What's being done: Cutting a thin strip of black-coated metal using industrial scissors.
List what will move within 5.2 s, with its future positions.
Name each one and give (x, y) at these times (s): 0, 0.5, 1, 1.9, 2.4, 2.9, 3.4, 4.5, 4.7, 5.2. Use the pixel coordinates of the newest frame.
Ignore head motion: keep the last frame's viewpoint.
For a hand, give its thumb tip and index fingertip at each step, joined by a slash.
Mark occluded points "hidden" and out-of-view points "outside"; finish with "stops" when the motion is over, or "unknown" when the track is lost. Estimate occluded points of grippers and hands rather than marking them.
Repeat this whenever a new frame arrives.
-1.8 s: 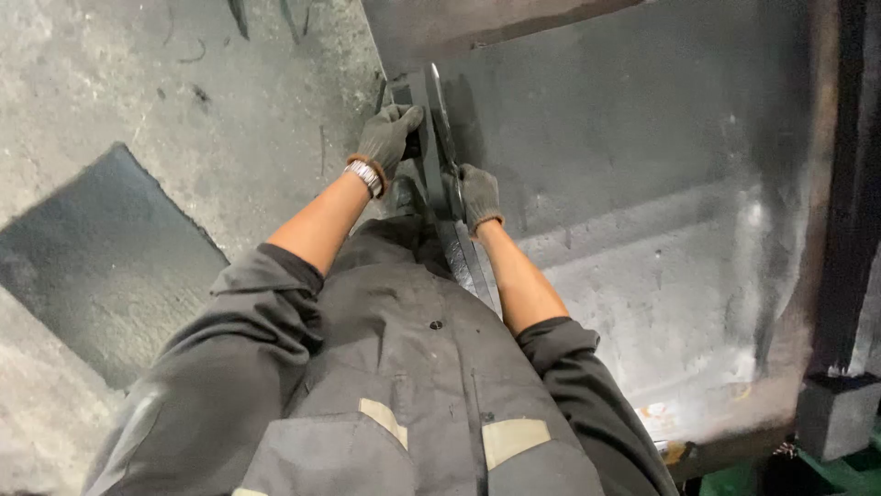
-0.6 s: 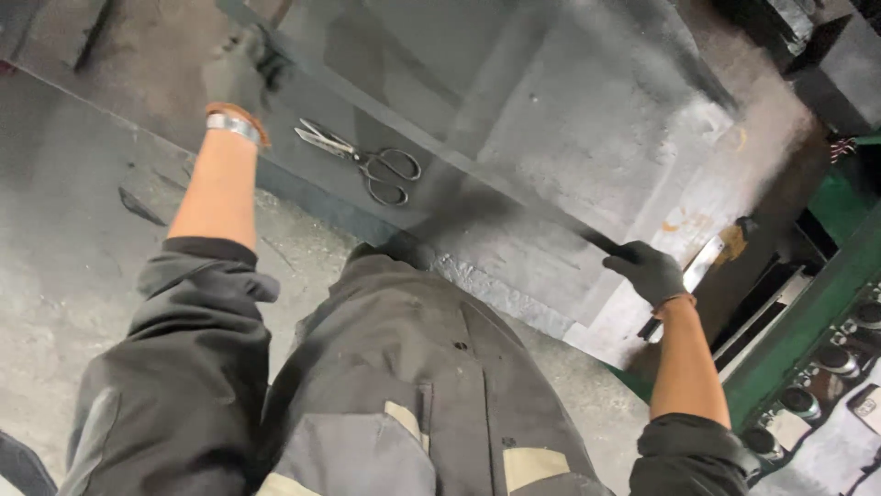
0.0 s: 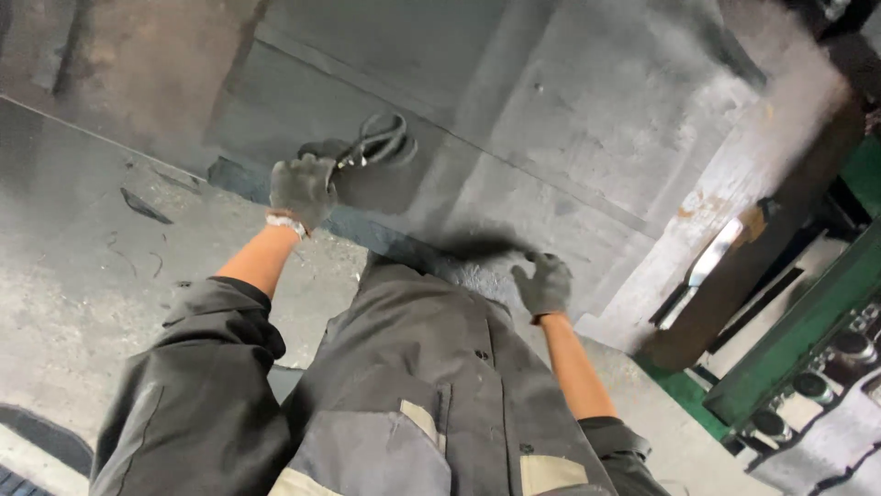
large black-handled scissors: (361, 149) (359, 140) (538, 242) (564, 249) (560, 240) (557, 240) (539, 236) (513, 228) stops
left hand: (329, 185)/(328, 168) (343, 189)/(326, 179) (501, 268)/(496, 254) (521, 254)/(520, 251) (498, 207)/(497, 212) (478, 198)/(479, 203) (476, 215)/(480, 215) stops
right hand: (515, 267)/(531, 253) (534, 251)/(540, 240) (553, 242)/(545, 220) (576, 246)/(584, 240) (554, 236)/(564, 241) (568, 250)/(564, 257) (545, 252)/(555, 257) (533, 236)/(536, 252) (523, 244)/(536, 255) (528, 255)/(538, 254)

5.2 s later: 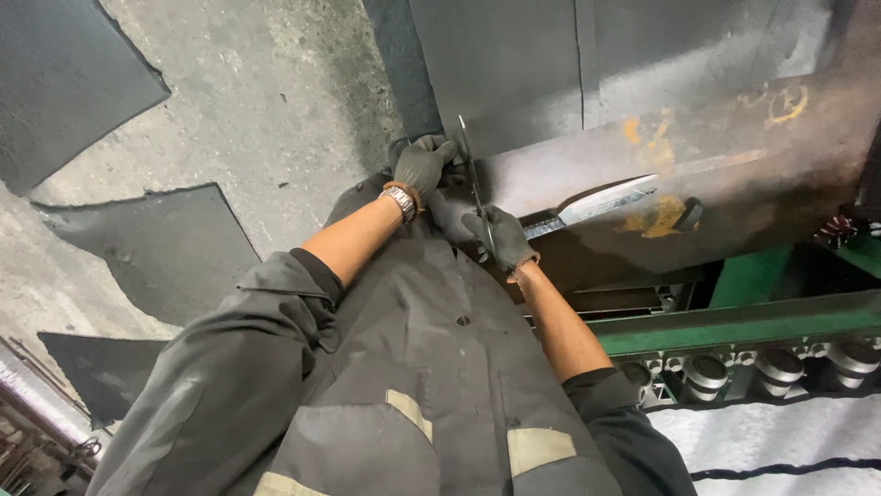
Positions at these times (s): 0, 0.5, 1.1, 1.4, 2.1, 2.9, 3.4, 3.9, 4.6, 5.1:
large black-handled scissors: (476, 190) (474, 192) (478, 181) (479, 185) (479, 199) (477, 173) (472, 177) (477, 172) (473, 158) (479, 164)
thin black strip: hidden (454, 154) (471, 180) (474, 189) (470, 188) (475, 195) (465, 185) (472, 191) (469, 187) (467, 174)
left hand: (453, 141)/(458, 147) (449, 140)/(455, 145) (466, 159)/(462, 166) (468, 169)/(465, 179) (459, 145)/(457, 150) (466, 153)/(462, 160) (453, 126)/(449, 130) (458, 127)/(461, 134) (455, 103)/(450, 108) (460, 109)/(459, 114)
right hand: (465, 217)/(473, 220) (464, 218)/(476, 222) (474, 205)/(477, 219) (477, 206)/(474, 220) (472, 224)/(485, 235) (481, 210)/(477, 208) (481, 201)/(477, 208) (484, 203)/(484, 196) (479, 189)/(481, 184) (478, 192)/(489, 199)

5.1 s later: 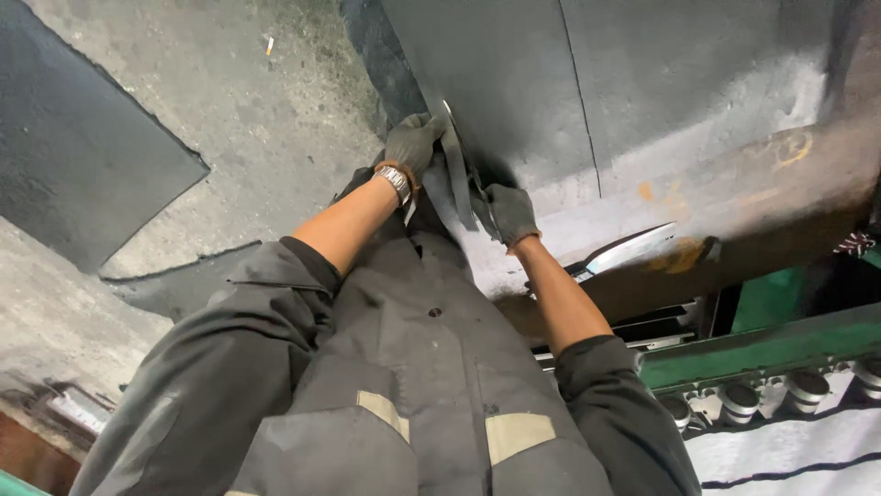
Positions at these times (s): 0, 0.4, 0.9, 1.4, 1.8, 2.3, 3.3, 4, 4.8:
large black-handled scissors: (468, 168) (487, 173) (483, 180) (469, 190) (476, 188) (467, 169) (465, 167) stops
thin black strip: (457, 179) (475, 198) (473, 202) (467, 206) (469, 212) (467, 207) (460, 193) stops
left hand: (440, 117)/(442, 122) (470, 150)/(470, 169) (450, 129)/(453, 132) (439, 135)/(441, 141) (449, 151)/(443, 153) (452, 160)/(448, 166) (435, 114)/(423, 118) (434, 127)/(434, 131) (426, 113)/(426, 119)
right hand: (471, 195)/(484, 201) (488, 204)/(492, 208) (484, 208)/(489, 209) (480, 209)/(484, 212) (482, 216)/(484, 217) (481, 205)/(480, 203) (477, 192)/(471, 188) (469, 191)/(470, 191) (472, 202)/(472, 198)

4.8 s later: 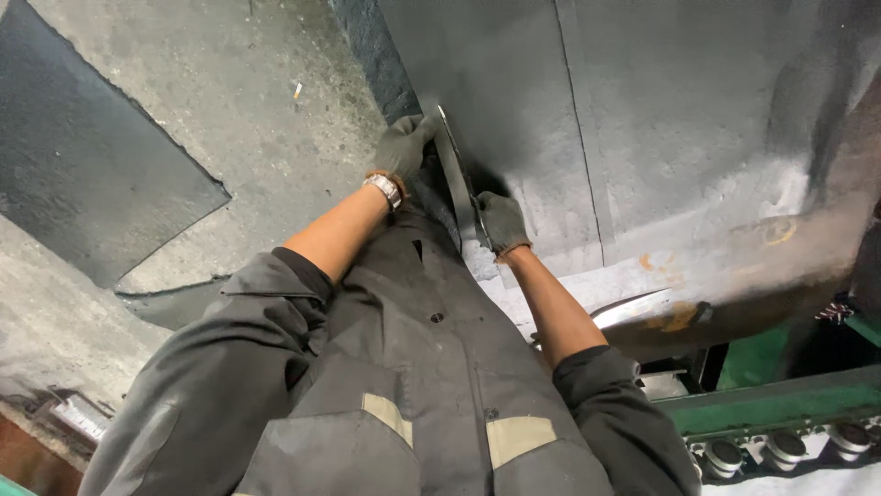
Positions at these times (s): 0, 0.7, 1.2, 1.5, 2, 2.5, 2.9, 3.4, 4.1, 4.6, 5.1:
large black-handled scissors: (465, 176) (465, 150) (461, 148) (463, 158) (468, 153) (464, 136) (457, 119) (455, 117) (462, 129) (459, 155) (462, 149)
thin black strip: (461, 200) (462, 195) (466, 193) (464, 195) (464, 192) (463, 186) (460, 181) (459, 176) (470, 188) (460, 198) (460, 194)
left hand: (434, 122)/(434, 129) (443, 122)/(440, 132) (427, 92)/(428, 95) (427, 90)/(428, 96) (433, 97)/(436, 104) (434, 95)/(439, 102) (434, 95)/(433, 102) (417, 53)/(415, 58) (439, 107)/(442, 116) (424, 97)/(418, 99) (429, 101)/(431, 106)
right hand: (478, 211)/(478, 207) (474, 180)/(477, 184) (470, 179)/(475, 181) (475, 180)/(475, 188) (481, 186)/(480, 186) (476, 169)/(475, 176) (462, 150)/(466, 156) (469, 153)/(468, 156) (460, 165)/(468, 165) (467, 179)/(468, 182) (466, 176)/(471, 175)

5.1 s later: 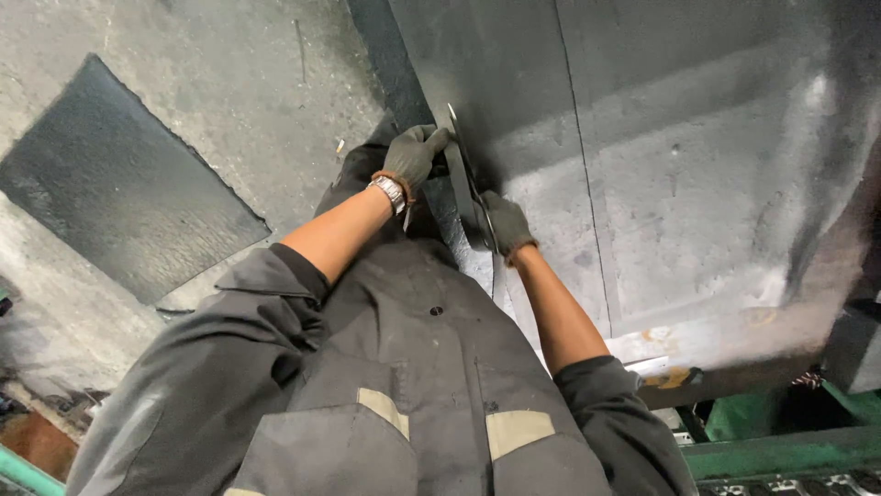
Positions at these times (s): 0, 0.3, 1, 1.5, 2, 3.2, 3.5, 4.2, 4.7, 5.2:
large black-handled scissors: (472, 179) (466, 162) (460, 167) (477, 164) (478, 157) (476, 153) (471, 151) (475, 154) (470, 120) (461, 126)
left hand: (444, 133)/(445, 138) (452, 146)/(451, 150) (433, 111)/(430, 111) (453, 127)/(452, 135) (458, 140)/(456, 150) (451, 120)/(451, 131) (442, 102)/(439, 109) (430, 83)/(427, 88) (440, 96)/(438, 104) (421, 67)/(418, 70)
right hand: (475, 205)/(480, 204) (468, 191)/(475, 191) (463, 198)/(476, 201) (489, 191)/(488, 191) (488, 178)/(490, 182) (477, 168)/(480, 173) (475, 169)/(479, 174) (458, 170)/(479, 184) (451, 149)/(474, 161) (449, 156)/(467, 163)

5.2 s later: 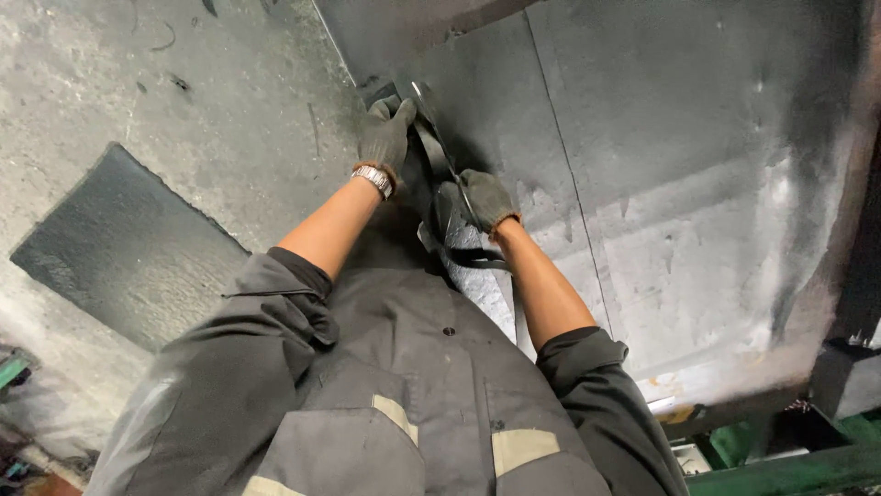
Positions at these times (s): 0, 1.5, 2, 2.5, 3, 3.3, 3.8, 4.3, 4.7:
large black-handled scissors: (447, 157) (429, 129) (479, 131) (485, 253) (485, 253) (485, 253) (542, 270) (562, 257) (521, 357)
thin black strip: (468, 256) (466, 254) (472, 266) (504, 358) (511, 276) (544, 267) (626, 272) stops
left hand: (413, 106)/(410, 109) (401, 83)/(403, 88) (404, 80)/(407, 83) (308, 36)/(332, 12) outside outside (358, 116)/(373, 76) (427, 197)/(413, 183) (445, 325)/(438, 313)
right hand: (442, 186)/(460, 192) (424, 153)/(450, 168) (469, 165)/(504, 163) (466, 289)/(465, 281) (566, 391)/(565, 391) (597, 391)/(595, 396) (540, 355)/(545, 356) (524, 339)/(527, 336) (520, 338)/(526, 314)

